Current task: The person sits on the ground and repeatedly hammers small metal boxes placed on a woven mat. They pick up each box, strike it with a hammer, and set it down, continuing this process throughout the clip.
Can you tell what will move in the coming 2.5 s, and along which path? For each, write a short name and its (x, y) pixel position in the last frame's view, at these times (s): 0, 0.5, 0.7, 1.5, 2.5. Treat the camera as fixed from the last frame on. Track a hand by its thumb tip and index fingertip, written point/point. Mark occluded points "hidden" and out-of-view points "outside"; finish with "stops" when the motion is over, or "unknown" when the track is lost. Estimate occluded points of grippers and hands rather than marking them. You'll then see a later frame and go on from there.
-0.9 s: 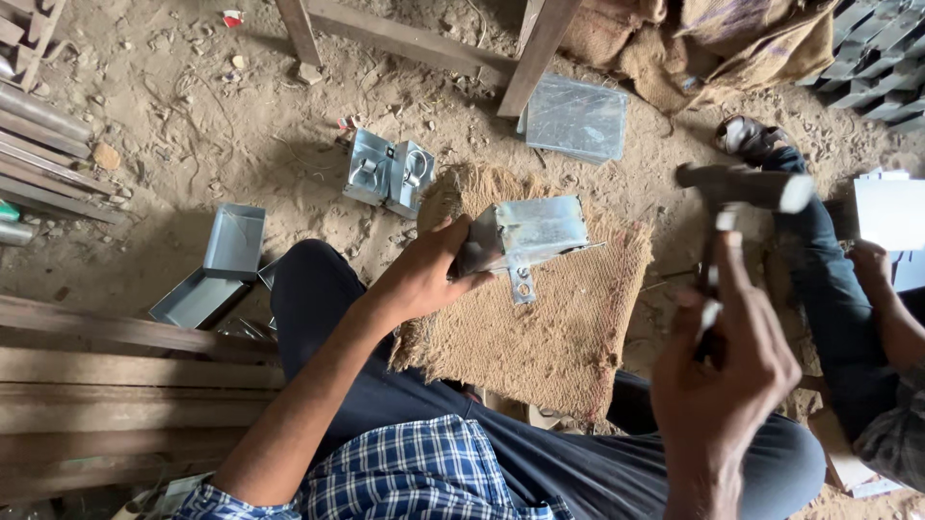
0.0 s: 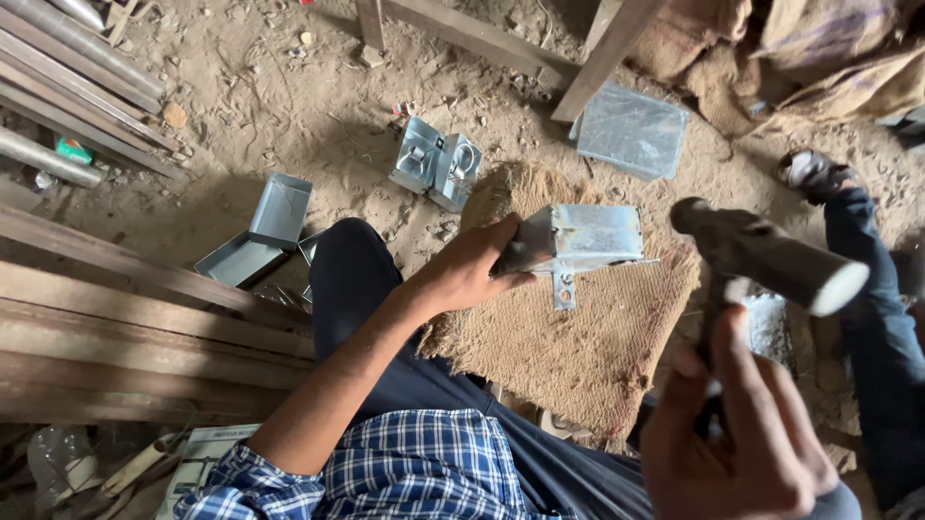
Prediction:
ball-peen hammer: (737, 285) (681, 267) (662, 265) (657, 381) (591, 344)
small galvanized metal box with latch: (585, 238) (590, 238) (591, 236) (474, 242) (507, 250)
left hand: (531, 283)/(516, 243) (535, 283)/(518, 239) (537, 281)/(523, 234) (443, 264)/(480, 202) (454, 240)/(509, 199)
right hand: (686, 352)/(713, 304) (651, 322)/(665, 283) (652, 337)/(670, 294) (644, 426)/(667, 389) (592, 394)/(604, 347)

